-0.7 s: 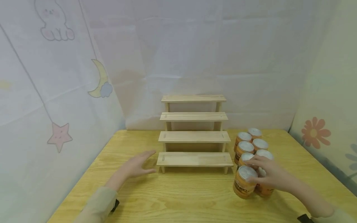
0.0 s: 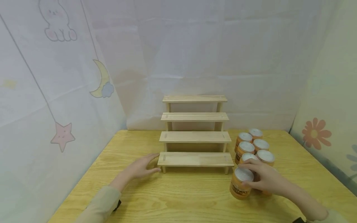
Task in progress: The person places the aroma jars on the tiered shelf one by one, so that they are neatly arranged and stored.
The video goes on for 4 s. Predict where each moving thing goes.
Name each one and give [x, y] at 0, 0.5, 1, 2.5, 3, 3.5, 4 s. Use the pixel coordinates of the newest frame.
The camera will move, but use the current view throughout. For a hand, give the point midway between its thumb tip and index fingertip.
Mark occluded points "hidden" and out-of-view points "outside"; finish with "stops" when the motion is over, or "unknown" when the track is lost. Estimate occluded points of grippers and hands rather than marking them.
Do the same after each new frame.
orange aroma jar with white lid: [242, 183] [240, 184] [238, 184] [233, 144] [226, 131] [214, 110] [199, 96]
right hand: [235, 175] [233, 177] [231, 176] [228, 136] [221, 122] [208, 102] [195, 86]

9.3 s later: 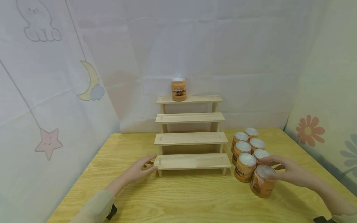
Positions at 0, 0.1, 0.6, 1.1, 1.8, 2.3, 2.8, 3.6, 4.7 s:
orange aroma jar with white lid: [263, 181] [263, 182] [262, 183] [262, 182] [263, 182] [267, 173] [264, 157] [242, 122] [211, 90]
right hand: [258, 167] [258, 168] [255, 172] [257, 175] [256, 177] [262, 166] [259, 150] [238, 115] [209, 81]

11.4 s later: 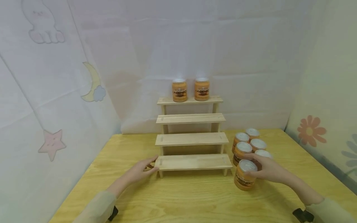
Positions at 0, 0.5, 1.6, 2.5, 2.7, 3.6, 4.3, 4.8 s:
orange aroma jar with white lid: [245, 175] [246, 175] [243, 166] [225, 137] [217, 129] [191, 111] [183, 111] [182, 111]
right hand: [239, 164] [239, 167] [238, 160] [221, 130] [213, 121] [185, 104] [178, 102] [179, 110]

